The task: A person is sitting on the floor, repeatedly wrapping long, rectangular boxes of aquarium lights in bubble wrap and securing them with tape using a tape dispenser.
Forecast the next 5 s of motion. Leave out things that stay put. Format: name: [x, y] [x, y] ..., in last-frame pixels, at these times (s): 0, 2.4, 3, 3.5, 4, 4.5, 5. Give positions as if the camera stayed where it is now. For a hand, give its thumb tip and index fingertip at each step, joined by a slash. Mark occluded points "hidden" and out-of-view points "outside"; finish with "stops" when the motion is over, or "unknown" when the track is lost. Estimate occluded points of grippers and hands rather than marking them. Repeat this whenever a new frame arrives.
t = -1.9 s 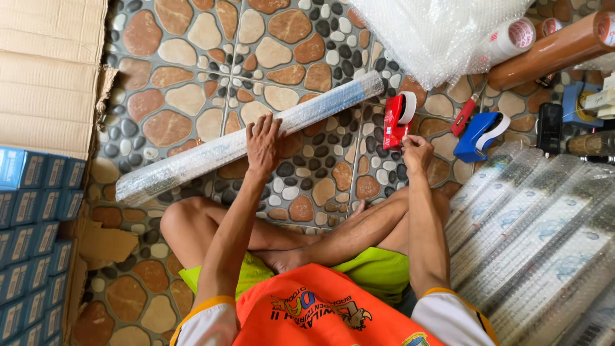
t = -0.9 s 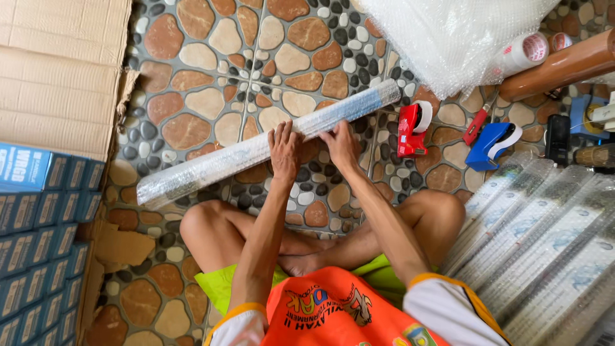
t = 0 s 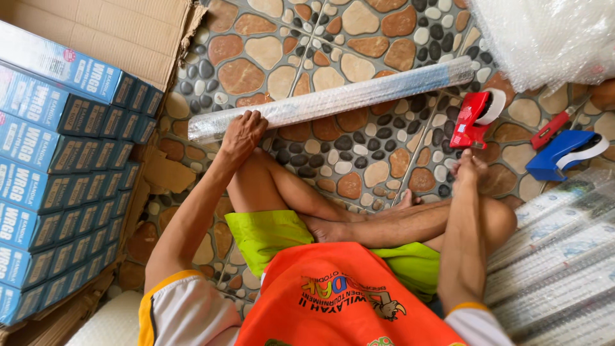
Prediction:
bubble wrap sheet: hidden hidden outside [478, 25] [331, 51] [327, 74] [324, 86]
left hand: [267, 131]/[267, 126] [282, 145]/[277, 126] [293, 160]/[279, 123] [353, 133]/[337, 110] [253, 106]/[263, 91] [223, 26]/outside [223, 60]/[186, 40]

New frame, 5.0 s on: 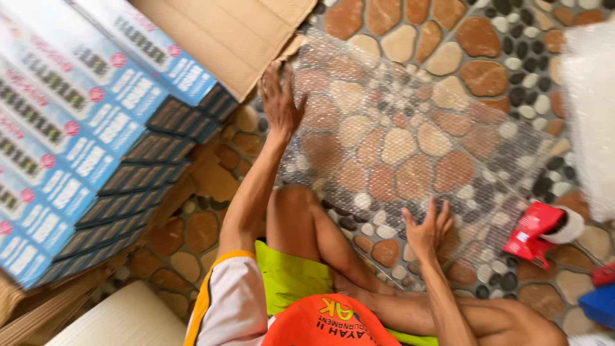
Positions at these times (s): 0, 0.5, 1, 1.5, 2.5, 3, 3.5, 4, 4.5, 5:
long aquarium light box: [120, 24] [115, 12] [232, 110] [359, 165] [407, 153] [418, 153] [405, 147] [403, 148] [392, 174] [399, 145]
bubble wrap sheet: [404, 154] [403, 148] [430, 170] [430, 170] [452, 153] [444, 167] [444, 125] [432, 121] [418, 151] [412, 136]
left hand: [312, 93]/[287, 67] [229, 81]/[176, 56] [326, 175]/[264, 169] [269, 92]/[242, 92] [303, 115]/[281, 108] [282, 128]/[271, 123] [337, 115]/[320, 88] [378, 175]/[396, 132] [381, 187]/[368, 159] [422, 158]/[433, 135]
right hand: [405, 214]/[434, 201] [389, 213]/[401, 207] [345, 186]/[339, 162] [481, 238]/[511, 217] [519, 202]/[539, 202] [414, 246]/[431, 220] [494, 169]/[494, 167] [481, 211]/[513, 180] [477, 224]/[485, 207] [487, 172]/[493, 161]

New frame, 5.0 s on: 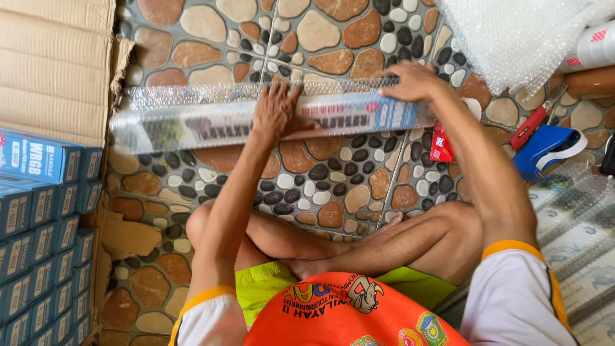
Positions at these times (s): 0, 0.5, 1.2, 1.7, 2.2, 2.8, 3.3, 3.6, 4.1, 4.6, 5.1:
long aquarium light box: [281, 119] [286, 120] [273, 179] [281, 160] [273, 161] [274, 157] [278, 153] [280, 154] [280, 159] [280, 154] [280, 143]
bubble wrap sheet: [274, 112] [285, 118] [287, 202] [294, 197] [278, 194] [275, 167] [293, 193] [299, 194] [289, 192] [279, 181] [283, 194]
left hand: [307, 122]/[306, 93] [328, 131]/[299, 103] [318, 187]/[303, 168] [311, 160]/[310, 153] [307, 162]/[309, 153] [305, 154]/[308, 147] [318, 153]/[307, 147] [316, 151]/[308, 150] [312, 151]/[305, 150] [310, 150]/[304, 151] [260, 171]/[257, 152]
right hand: [370, 107]/[376, 90] [331, 133]/[335, 102] [341, 182]/[349, 162] [457, 160]/[459, 159] [423, 174]/[425, 173] [399, 107]/[417, 119] [436, 159]/[463, 153] [450, 142]/[453, 142] [420, 171]/[424, 168] [366, 147]/[379, 143] [442, 145]/[452, 139]

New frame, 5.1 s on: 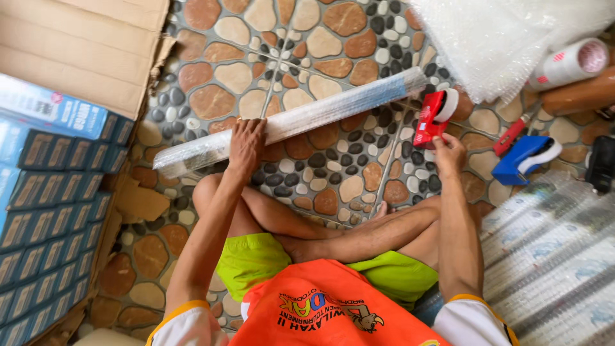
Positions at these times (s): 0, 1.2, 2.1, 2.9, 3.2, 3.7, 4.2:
long aquarium light box: [291, 121] [293, 121] [320, 97] [307, 100] [314, 103] [368, 131] outside
bubble wrap sheet: [291, 121] [293, 121] [320, 97] [307, 100] [314, 103] [368, 131] outside
left hand: [272, 139]/[271, 121] [279, 137]/[276, 127] [248, 144]/[248, 133] [248, 137]/[245, 133] [268, 151]/[255, 118] unknown
right hand: [433, 134]/[443, 131] [322, 144]/[328, 138] [439, 146]/[443, 152] [252, 122]/[270, 119] [327, 111]/[319, 90] [380, 155]/[390, 119] outside

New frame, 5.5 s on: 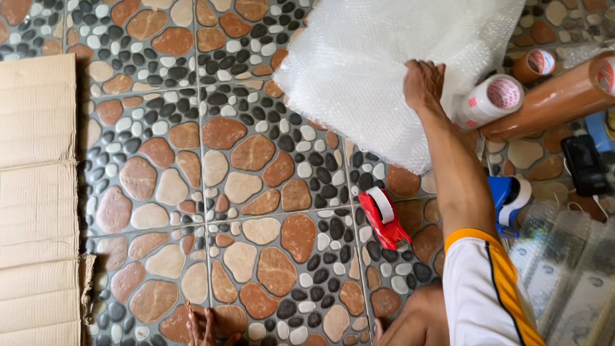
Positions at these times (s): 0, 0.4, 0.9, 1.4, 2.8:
bubble wrap sheet: [394, 67] [323, 130] [213, 281] [220, 268] [246, 256]
left hand: [246, 331]/[207, 302] [240, 298]/[244, 271] [164, 315]/[137, 295] [198, 292]/[147, 278] [155, 277]/[113, 279]
right hand: [412, 69]/[403, 61] [275, 206]/[269, 191] [268, 291]/[279, 255] [334, 246]/[343, 224] [337, 260]/[352, 230]

